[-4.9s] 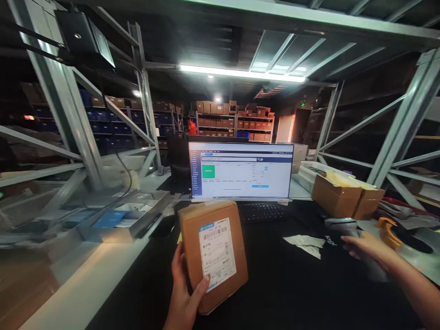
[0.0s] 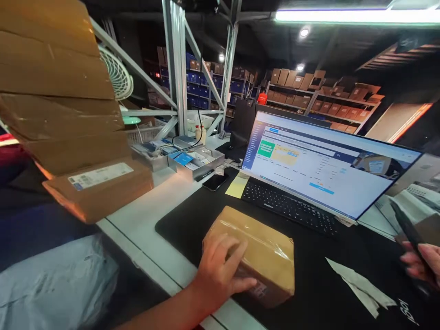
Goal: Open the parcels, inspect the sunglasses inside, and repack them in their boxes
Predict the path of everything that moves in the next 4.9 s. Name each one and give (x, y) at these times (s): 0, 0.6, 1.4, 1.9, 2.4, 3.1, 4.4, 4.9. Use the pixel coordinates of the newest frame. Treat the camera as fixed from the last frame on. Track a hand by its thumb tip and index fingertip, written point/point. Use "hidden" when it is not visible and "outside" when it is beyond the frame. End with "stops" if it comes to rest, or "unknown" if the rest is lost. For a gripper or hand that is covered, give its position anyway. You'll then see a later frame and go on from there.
brown cardboard parcel: (250, 255) (249, 258) (251, 257) (249, 253) (251, 251) (259, 248) (247, 259) (253, 254)
slim black box cutter: (305, 236) (238, 218) (244, 216) (278, 238) (278, 225) (277, 213) (276, 218) (276, 217)
left hand: (256, 286)/(246, 245) (236, 270)/(240, 254) (237, 260)/(236, 254) (231, 255)/(236, 254) (259, 256)/(254, 240) (264, 244)/(253, 242) (226, 286)/(234, 277) (244, 278)/(245, 264)

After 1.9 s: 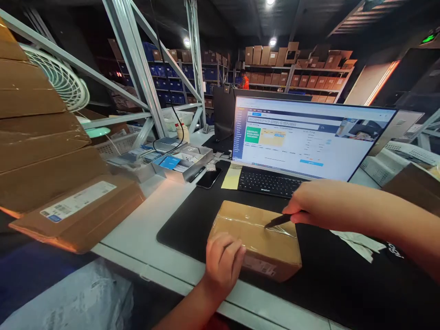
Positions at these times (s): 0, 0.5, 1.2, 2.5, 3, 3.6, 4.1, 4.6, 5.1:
brown cardboard parcel: (254, 240) (256, 237) (263, 234) (254, 246) (259, 240) (249, 246) (253, 246) (243, 240) (249, 228)
slim black box cutter: (279, 220) (277, 208) (274, 196) (275, 201) (274, 200) (302, 214) (324, 241) (344, 220) (287, 269)
silver sunglasses box sleeve: hidden hidden hidden (255, 241) (255, 241) (255, 241) (255, 241) (248, 229) (248, 216)
left hand: (238, 247)/(242, 245) (264, 241)/(257, 227) (267, 229)/(257, 230) (239, 274)/(245, 265) (255, 264)/(252, 252) (253, 223)/(262, 207) (260, 218)/(259, 207) (238, 207)/(241, 186) (240, 210)/(229, 188)

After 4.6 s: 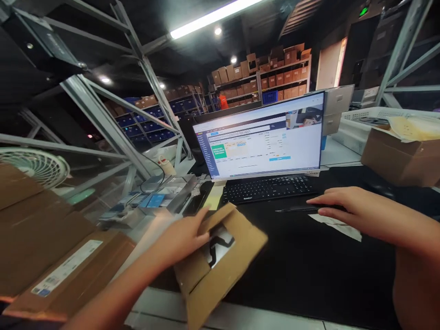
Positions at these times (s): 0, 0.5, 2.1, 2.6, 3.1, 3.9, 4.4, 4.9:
brown cardboard parcel: (217, 259) (222, 246) hidden (217, 249) (213, 247) (203, 253) (211, 253) (218, 257)
slim black box cutter: (302, 209) (238, 280) hidden hidden hidden hidden hidden hidden
silver sunglasses box sleeve: (219, 247) (217, 234) hidden (212, 235) (213, 230) (194, 237) (202, 251) (214, 249)
left hand: (206, 228)/(209, 206) (208, 231)/(200, 211) unknown
right hand: (316, 210)/(307, 204) (262, 279)/(249, 262) unknown

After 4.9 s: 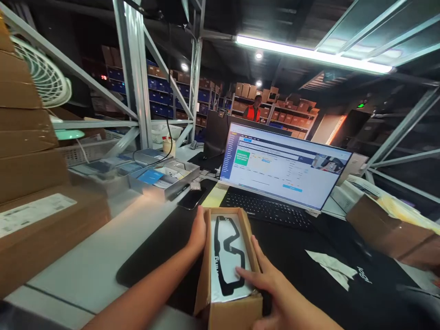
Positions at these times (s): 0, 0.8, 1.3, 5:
brown cardboard parcel: (229, 268) (261, 290) (279, 264) (273, 259)
silver sunglasses box sleeve: (229, 257) hidden hidden (340, 290)
left hand: (201, 203)/(215, 211) (265, 221)/(258, 212) (269, 259)/(254, 210) (262, 244)/(246, 196)
right hand: (247, 326)/(238, 263) (277, 317)/(281, 243) (310, 327)/(279, 245) (359, 276)/(328, 241)

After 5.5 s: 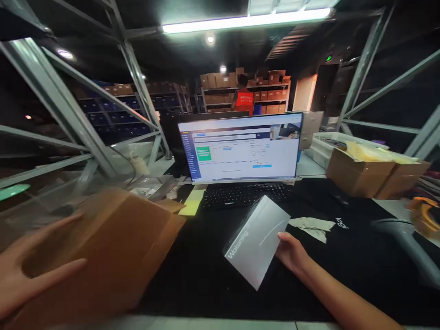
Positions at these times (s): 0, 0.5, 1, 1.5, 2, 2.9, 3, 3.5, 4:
brown cardboard parcel: (193, 249) (151, 247) (105, 245) stops
silver sunglasses box sleeve: (257, 241) (263, 241) (258, 263) (234, 248) (237, 245) (232, 237) (230, 236) (212, 225) (203, 222)
silver inner box tray: hidden hidden hidden hidden hidden (282, 230) (283, 229) (270, 223) (267, 226)
right hand: (279, 233)/(272, 229) (280, 234)/(277, 232) (274, 287)/(275, 221) (269, 245)/(264, 230) (264, 241)/(268, 254) (288, 225)/(288, 230) (289, 226)/(291, 232) (288, 226)/(285, 232) (286, 228)/(282, 233)

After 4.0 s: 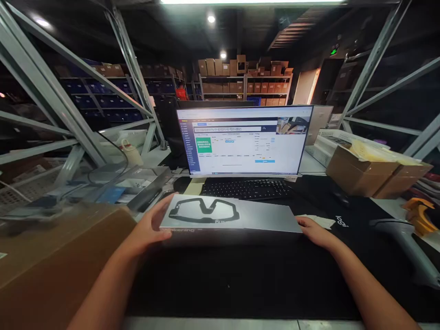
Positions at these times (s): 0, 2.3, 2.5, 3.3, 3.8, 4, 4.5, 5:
silver sunglasses box sleeve: (203, 218) (169, 222) stops
silver inner box tray: (268, 223) (241, 295) (235, 294) (243, 294) (245, 299) (253, 326) (254, 303) (244, 290)
small white packet: hidden (250, 250) (250, 250) (250, 250) (250, 250) (243, 253) (219, 226) (239, 302)
right hand: (288, 225)/(283, 229) outside outside (251, 251)/(252, 250) (251, 247)/(250, 249) (243, 247)/(234, 246) (233, 225)/(231, 227) (279, 271)/(270, 264)

